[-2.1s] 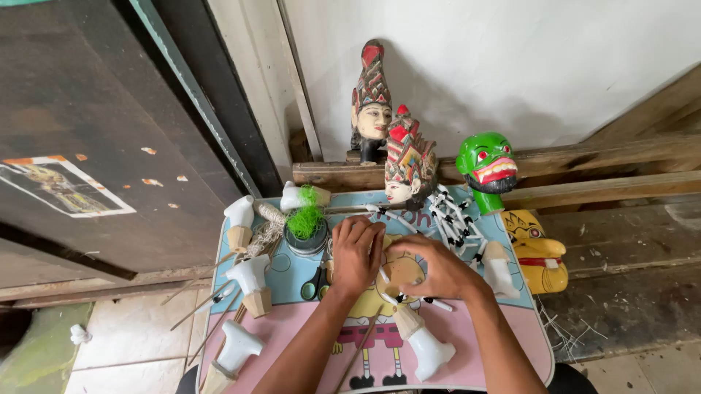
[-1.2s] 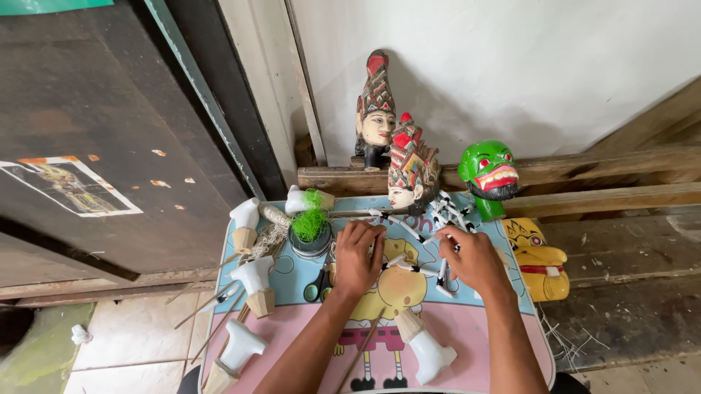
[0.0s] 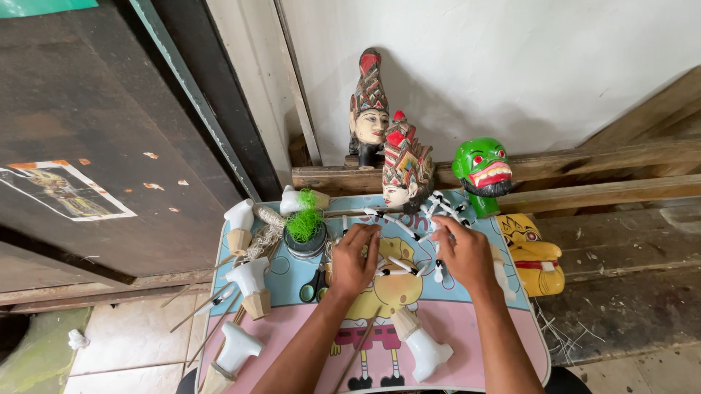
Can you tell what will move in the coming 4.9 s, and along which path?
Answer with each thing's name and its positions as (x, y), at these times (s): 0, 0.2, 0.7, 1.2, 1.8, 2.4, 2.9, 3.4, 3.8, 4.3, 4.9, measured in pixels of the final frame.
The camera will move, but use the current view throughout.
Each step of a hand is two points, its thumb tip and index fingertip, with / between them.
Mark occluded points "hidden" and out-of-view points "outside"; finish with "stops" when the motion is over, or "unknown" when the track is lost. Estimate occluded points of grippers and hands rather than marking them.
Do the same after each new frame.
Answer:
white jointed puppet arm with black bands: (438, 266) (434, 266) (425, 268) (416, 269) (420, 241) (414, 248) (415, 249) (413, 251) (414, 249) (419, 246) (422, 247)
white jointed puppet arm with black bands: (399, 264) (399, 264) (392, 274) stops
left hand: (376, 233)/(382, 230) (367, 229)/(375, 224) (368, 228)/(374, 225) (371, 230)/(376, 227) (385, 237)/(390, 236) (384, 242)/(390, 245) (385, 243)/(390, 247) (384, 243)/(389, 250) (385, 244)/(389, 249) (387, 240)/(396, 240) (390, 239)/(395, 239)
right hand: (439, 234)/(431, 225) (403, 252)/(398, 243) (388, 272)/(388, 267) (416, 278)/(410, 269) (399, 244)/(399, 236) (393, 241)/(388, 237) (393, 241)/(390, 238) (391, 243)/(388, 241) (392, 243)/(390, 243) (397, 237)/(398, 239) (395, 240)/(394, 236)

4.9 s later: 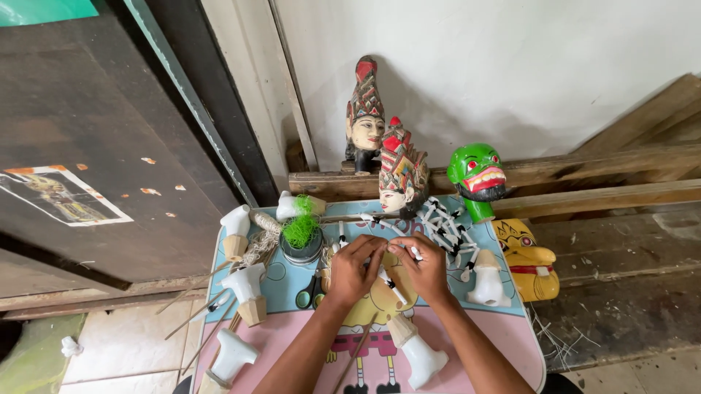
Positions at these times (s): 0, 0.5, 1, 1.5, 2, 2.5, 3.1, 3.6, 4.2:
white jointed puppet arm with black bands: (416, 253) (418, 251) (417, 250) (403, 246) (398, 243) (389, 245) stops
right hand: (390, 245)/(389, 241) (391, 244)/(391, 242) (395, 242)/(393, 244) (403, 246)/(387, 251) (396, 245)/(388, 226) (389, 246)/(384, 238) stops

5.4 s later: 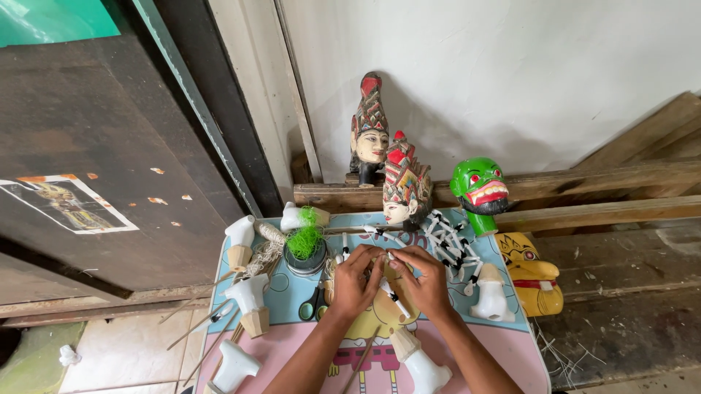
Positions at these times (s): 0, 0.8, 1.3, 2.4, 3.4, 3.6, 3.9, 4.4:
white jointed puppet arm with black bands: (391, 257) (391, 256) (391, 255) (386, 260) (392, 261) (384, 255) (374, 249) (370, 252)
left hand: (382, 254)/(387, 255) (382, 254)/(385, 254) (382, 254)/(386, 254) (387, 257)/(386, 247) (391, 261)/(391, 256) (373, 250)/(375, 247) (356, 242)/(354, 234) (355, 240)/(354, 231)
right hand: (394, 258)/(389, 249) (392, 259)/(392, 252) (391, 257)/(391, 250) (389, 260)/(390, 250) (408, 252)/(406, 248) (401, 251)/(400, 243) (395, 264)/(384, 256) (394, 267)/(390, 262)

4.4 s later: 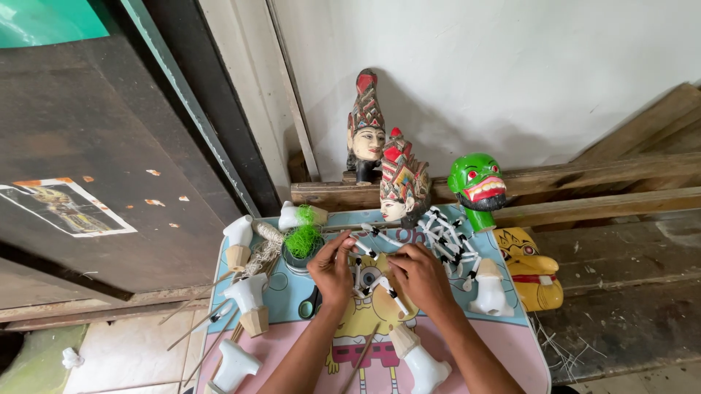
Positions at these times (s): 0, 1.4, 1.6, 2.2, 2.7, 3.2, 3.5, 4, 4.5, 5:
white jointed puppet arm with black bands: (367, 251) (374, 254) (374, 255) (376, 256) stops
left hand: (352, 239)/(350, 230) (366, 241)/(366, 233) (364, 241)/(364, 234) (365, 241)/(365, 233) (367, 241)/(367, 233) (369, 243)/(368, 234) (369, 242)/(368, 234) (368, 243)/(368, 234) (369, 242)/(367, 234) (375, 246)/(373, 237)
right hand: (392, 265)/(388, 260) (398, 254)/(393, 245) (401, 254)/(395, 248) (426, 237)/(423, 234) (412, 253)/(410, 253) (397, 253)/(395, 247) (402, 254)/(397, 252) (395, 259)/(391, 258) stops

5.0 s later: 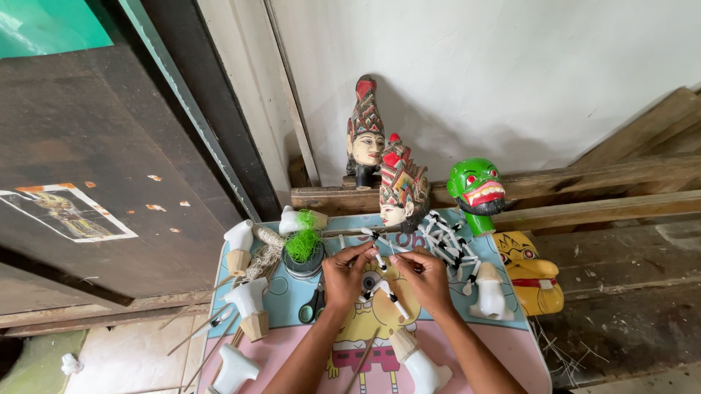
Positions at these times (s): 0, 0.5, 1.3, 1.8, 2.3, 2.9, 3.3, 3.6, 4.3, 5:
white jointed puppet arm with black bands: (380, 262) (382, 262) (384, 265) (385, 266) (385, 267) (383, 266) (385, 268) stops
left hand: (375, 249)/(373, 240) (379, 252)/(377, 243) (383, 256)/(383, 249) (381, 254)/(382, 246) (383, 254)/(382, 245) (375, 248)/(375, 240) (382, 253)/(380, 245) stops
right hand: (393, 258)/(391, 256) (397, 256)/(394, 252) (399, 255)/(400, 243) (397, 256)/(395, 255) (399, 254)/(397, 253) (405, 251)/(403, 249) (399, 252)/(398, 246) (401, 252)/(397, 252) stops

